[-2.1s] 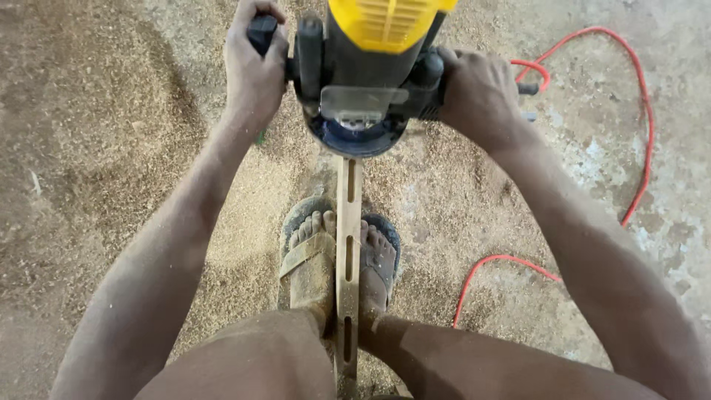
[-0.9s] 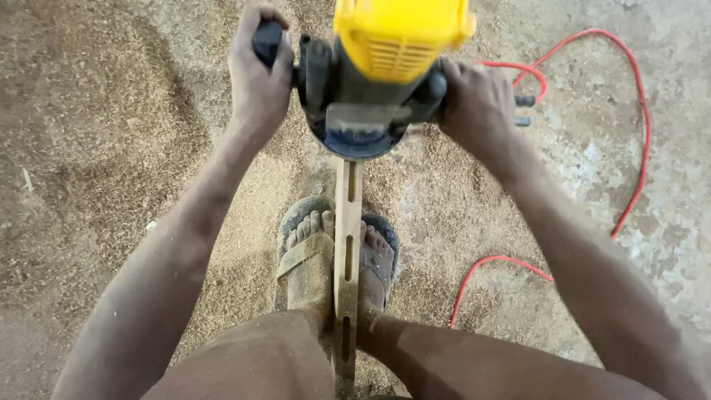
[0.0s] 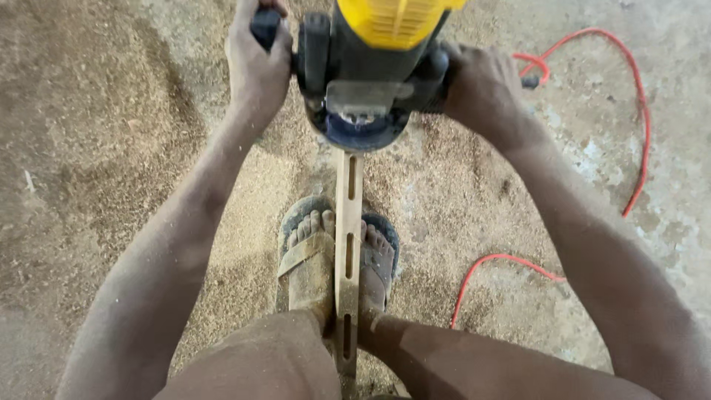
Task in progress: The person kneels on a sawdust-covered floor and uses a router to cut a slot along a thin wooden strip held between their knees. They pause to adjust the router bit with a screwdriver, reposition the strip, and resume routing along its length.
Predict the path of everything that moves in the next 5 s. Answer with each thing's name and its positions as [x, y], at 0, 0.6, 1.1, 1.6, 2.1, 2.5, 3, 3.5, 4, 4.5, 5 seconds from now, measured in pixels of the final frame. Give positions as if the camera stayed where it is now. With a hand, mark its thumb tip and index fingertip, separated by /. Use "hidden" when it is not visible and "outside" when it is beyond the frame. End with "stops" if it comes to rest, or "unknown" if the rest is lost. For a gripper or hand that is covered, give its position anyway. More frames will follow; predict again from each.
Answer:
left hand: [281, 28]/[280, 14] [285, 20]/[281, 5] [282, 33]/[283, 15] [282, 36]/[282, 24] [286, 36]/[284, 26] [279, 41]/[280, 25] [280, 38]/[280, 23] [279, 20]/[279, 9] [285, 7]/outside outside [288, 8]/[279, 2]
right hand: [426, 89]/[441, 79] [439, 84]/[442, 69] [430, 91]/[447, 72] [440, 84]/[439, 64] [443, 80]/[442, 66] [445, 74]/[442, 63] [444, 73]/[445, 64] [434, 78]/[446, 65] [423, 81]/[443, 61] [440, 71]/[444, 63] [430, 71]/[443, 53]

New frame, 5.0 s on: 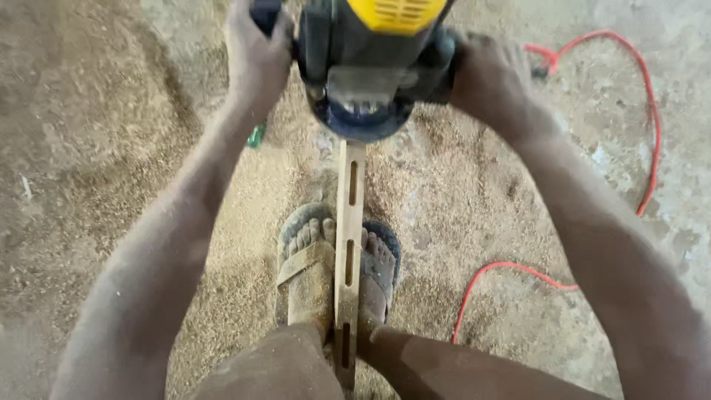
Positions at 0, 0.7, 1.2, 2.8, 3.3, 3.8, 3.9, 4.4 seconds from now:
yellow and black plunge router: [371, 56] [371, 58] [371, 48] [373, 47] [378, 57] [373, 56] [377, 62] [371, 39]
left hand: [290, 8]/[280, 2] [287, 11]/[274, 4] outside outside [291, 1]/outside outside [291, 4]/outside outside
right hand: [434, 73]/[448, 55] [428, 76]/[443, 54] [435, 68]/[444, 52] [432, 56]/[442, 40] [444, 55]/[449, 35] [432, 57]/[443, 32] [437, 52]/[444, 28] [423, 51]/[437, 26]

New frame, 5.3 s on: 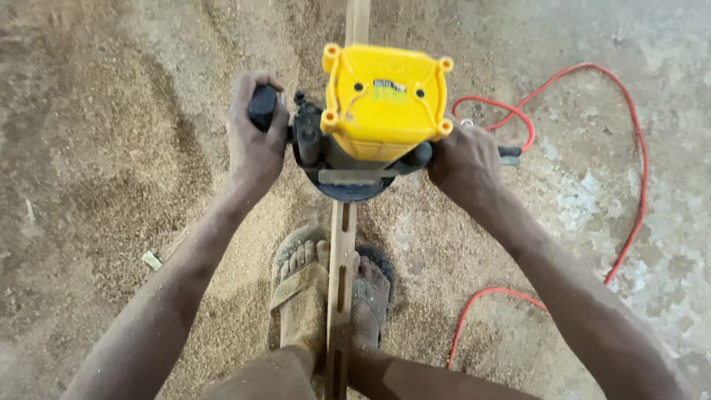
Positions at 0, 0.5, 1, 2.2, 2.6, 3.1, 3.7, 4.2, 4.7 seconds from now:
yellow and black plunge router: [369, 124] [418, 83] [480, 196] [482, 214] [490, 217] [486, 218] [456, 215] [457, 209] [456, 204]
left hand: [281, 100]/[277, 89] [319, 42]/[313, 26] [483, 98]/[457, 130] [237, 233]/[226, 232] [288, 205]/[328, 162] [293, 172]/[350, 154] [307, 202]/[323, 181] [309, 175]/[306, 154] [271, 199]/[273, 179]
right hand: [435, 148]/[434, 140] [470, 145]/[468, 120] [492, 258]/[491, 230] [525, 269]/[514, 257] [529, 270]/[521, 260] [512, 276]/[505, 267] [515, 266]/[495, 265] [469, 267]/[507, 235] [418, 263]/[476, 217]

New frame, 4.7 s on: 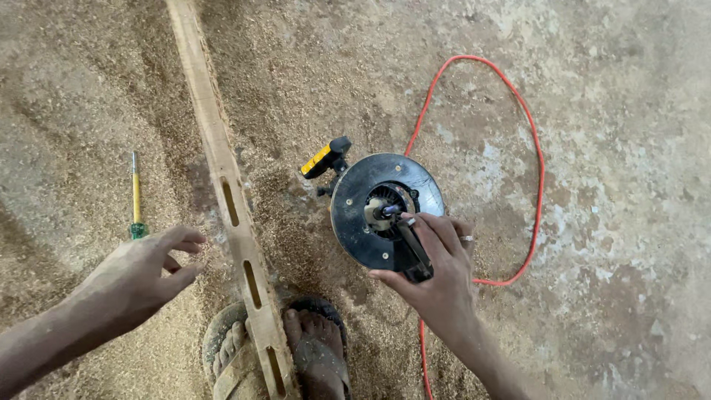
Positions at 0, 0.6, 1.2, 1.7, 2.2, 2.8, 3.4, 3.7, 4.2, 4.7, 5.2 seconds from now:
yellow and black plunge router: [384, 211] [385, 210] [383, 212] [383, 212] [382, 210] [380, 212] [381, 211] [397, 213] [441, 245] [457, 266] [463, 286]
long slotted wooden strip: [230, 204] [230, 204] [230, 204] [230, 204] [230, 204] [230, 204] [230, 204] [230, 204] [249, 204] [234, 191] [249, 205]
left hand: [200, 271]/[197, 247] [182, 274]/[176, 252] [177, 281]/[170, 263] [191, 268]/[186, 253] [197, 265]/[192, 246] [184, 273]/[178, 254] [194, 257]/[186, 241] [201, 184]/[186, 193] [251, 86]/[195, 52] [262, 134]/[209, 91] [281, 208]/[225, 161]
right hand: [370, 281]/[407, 217] [372, 282]/[407, 224] [414, 253]/[436, 213] [416, 250]/[437, 214] [386, 276]/[411, 227] [389, 279]/[413, 229] [403, 267]/[422, 228] [436, 258]/[448, 221] [521, 203]/[507, 191] [486, 188]/[469, 194] [484, 226]/[467, 234]

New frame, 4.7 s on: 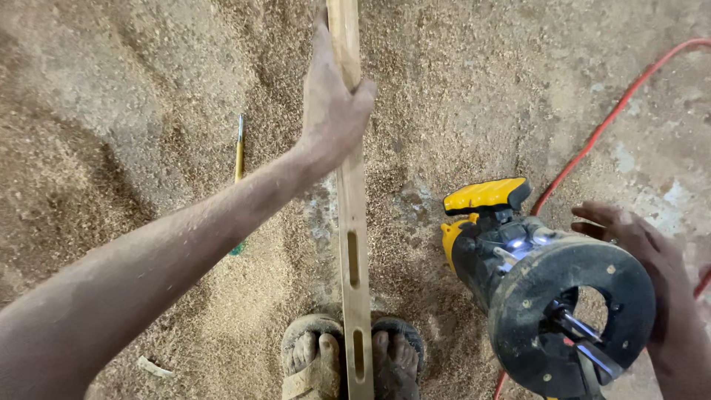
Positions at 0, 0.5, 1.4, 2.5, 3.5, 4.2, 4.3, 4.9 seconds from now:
yellow and black plunge router: [547, 293] [535, 300] [497, 263] [413, 197] [348, 155] stops
long slotted wooden strip: [351, 206] [353, 203] [355, 392] stops
left hand: [365, 81]/[317, 15] [367, 175]/[320, 110] [457, 178]/[440, 182] [272, 215]/[273, 184] [229, 141]/[220, 162] [236, 140]/[223, 148] [237, 162]/[210, 141] [228, 157]/[228, 139]
right hand: [624, 216]/[591, 209] [588, 244]/[558, 243] [522, 320]/[508, 305] [484, 228]/[479, 199] [460, 181]/[445, 138] [444, 153]/[441, 103] [448, 150]/[442, 102] [441, 144]/[442, 103]

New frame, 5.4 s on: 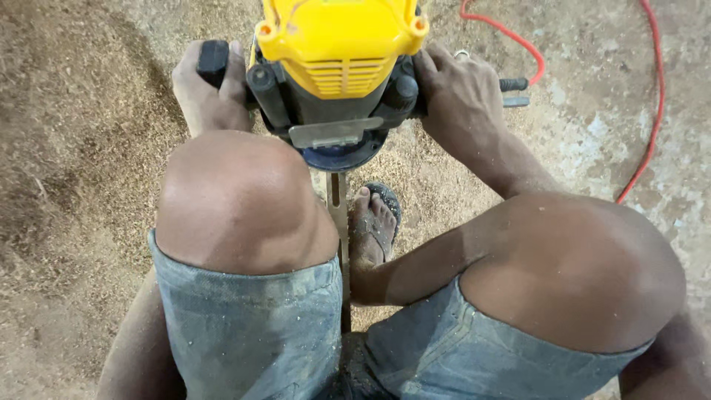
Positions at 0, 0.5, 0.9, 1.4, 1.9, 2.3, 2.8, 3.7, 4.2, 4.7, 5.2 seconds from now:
yellow and black plunge router: [336, 76] [312, 75] [341, 91] [336, 95] [346, 100] [351, 109] [348, 109] [361, 122] [362, 173] [352, 182] [350, 96]
left hand: [249, 59]/[253, 58] [231, 54]/[227, 65] [244, 75]/[238, 94] [238, 59]/[233, 78] [245, 62]/[235, 82] [243, 71]/[235, 90] [237, 69]/[230, 89] [236, 96]/[231, 115] [244, 118]/[240, 132] [251, 128]/[246, 136] [251, 77]/[244, 97]
right hand: [419, 95]/[419, 59] [416, 98]/[410, 73] [434, 120]/[425, 91] [431, 112]/[422, 77] [436, 116]/[427, 90] [439, 119]/[430, 109] [429, 112]/[426, 105] [424, 148]/[434, 132] [427, 171]/[430, 148] [429, 171]/[424, 141] [438, 124]/[434, 112]

